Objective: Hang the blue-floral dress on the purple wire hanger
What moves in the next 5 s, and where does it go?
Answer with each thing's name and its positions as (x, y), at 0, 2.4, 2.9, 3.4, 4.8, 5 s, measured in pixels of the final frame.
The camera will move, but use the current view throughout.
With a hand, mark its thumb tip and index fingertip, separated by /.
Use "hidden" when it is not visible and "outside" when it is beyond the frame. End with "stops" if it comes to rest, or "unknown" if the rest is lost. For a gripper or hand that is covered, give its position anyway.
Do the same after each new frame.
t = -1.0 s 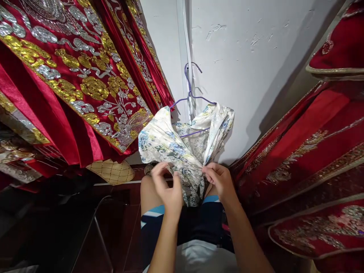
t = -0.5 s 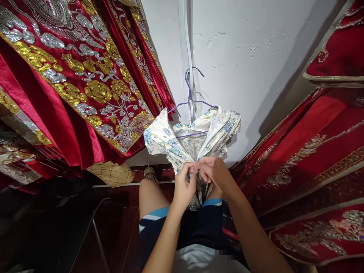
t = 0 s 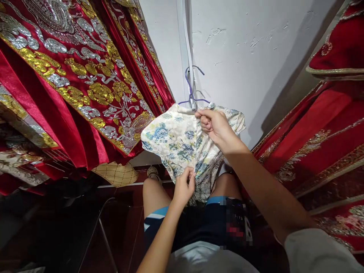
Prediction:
blue-floral dress: (191, 146) (210, 167) (199, 157) (190, 162) (204, 135) (198, 150)
purple wire hanger: (192, 100) (192, 100) (192, 100) (197, 109) (182, 87) (162, 105)
left hand: (195, 175)/(196, 176) (191, 169)/(188, 175) (161, 148)/(159, 155) (162, 122)/(168, 116) (163, 102)/(162, 108) (166, 102)/(164, 113)
right hand: (199, 111)/(198, 115) (216, 131)/(223, 129) (216, 124)/(222, 125) (214, 131)/(216, 133) (218, 83)/(214, 93) (187, 114)/(186, 123)

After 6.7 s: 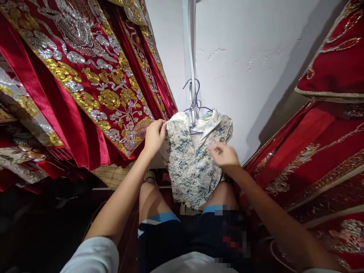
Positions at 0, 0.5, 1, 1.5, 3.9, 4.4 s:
blue-floral dress: (195, 155) (194, 155) (197, 153) (198, 153) (206, 187) (212, 188)
left hand: (166, 124)/(168, 126) (165, 124)/(167, 127) (164, 125)/(168, 126) (195, 176)/(196, 168) (200, 168)/(201, 173) (207, 182)/(210, 188)
right hand: (208, 148)/(211, 154) (192, 153)/(192, 156) (194, 155)/(196, 160) (195, 176)/(200, 184) (206, 191)/(207, 180) (211, 166)/(212, 167)

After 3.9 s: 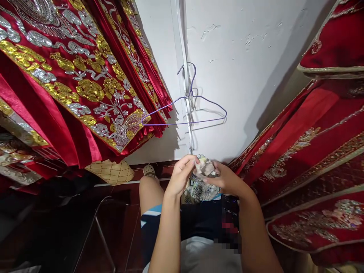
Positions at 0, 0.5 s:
left hand: (196, 160)/(198, 165) (204, 173)/(207, 178)
right hand: (204, 181)/(204, 171) (207, 157)/(209, 157)

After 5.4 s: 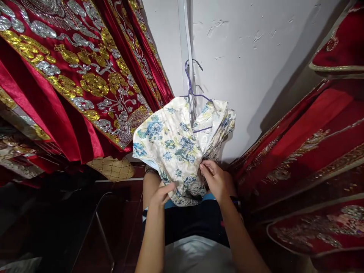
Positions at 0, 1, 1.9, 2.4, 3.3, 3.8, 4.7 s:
blue-floral dress: (183, 148) (187, 147) (190, 143) (191, 146) (196, 155) (193, 185) (185, 156)
left hand: (181, 178)/(179, 164) (168, 168)/(162, 164) (196, 172)/(197, 175) (192, 109)/(192, 114) (168, 157)/(169, 159) (199, 167)/(203, 166) (153, 150)/(153, 152)
right hand: (201, 164)/(200, 165) (211, 166)/(213, 173) (199, 109)/(197, 111) (190, 119)/(194, 122) (205, 173)/(211, 180) (203, 167)/(190, 178) (202, 126)/(203, 127)

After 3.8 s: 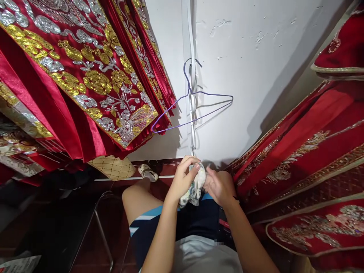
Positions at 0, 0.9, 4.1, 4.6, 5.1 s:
blue-floral dress: (195, 184) (186, 155) hidden hidden (192, 147)
left hand: (200, 166)/(204, 165) (155, 149)/(154, 150) unknown
right hand: (205, 166)/(191, 177) (204, 126)/(205, 126) (203, 144)/(199, 141) unknown

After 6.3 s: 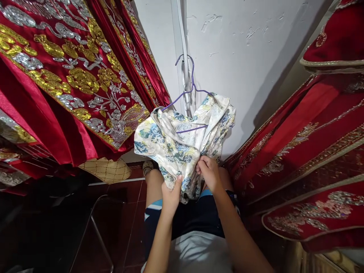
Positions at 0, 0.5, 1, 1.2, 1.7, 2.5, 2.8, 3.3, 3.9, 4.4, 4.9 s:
blue-floral dress: (185, 148) (189, 147) (188, 141) (193, 138) (192, 141) (194, 144) (188, 132) (197, 159) (197, 186) (200, 177) (183, 152)
left hand: (182, 175)/(178, 168) (190, 181)/(187, 174) (183, 171)/(180, 166) (200, 166)/(200, 160) (195, 169)/(196, 173) (189, 105)/(190, 109) unknown
right hand: (198, 163)/(200, 169) (207, 164)/(207, 170) (204, 165)/(203, 172) (202, 168)/(204, 176) (197, 122)/(195, 126) (194, 120)/(195, 124) (193, 142)/(195, 146) (213, 160)/(215, 167) (197, 186)/(200, 186) (214, 152)/(215, 158) (198, 120)/(201, 126)

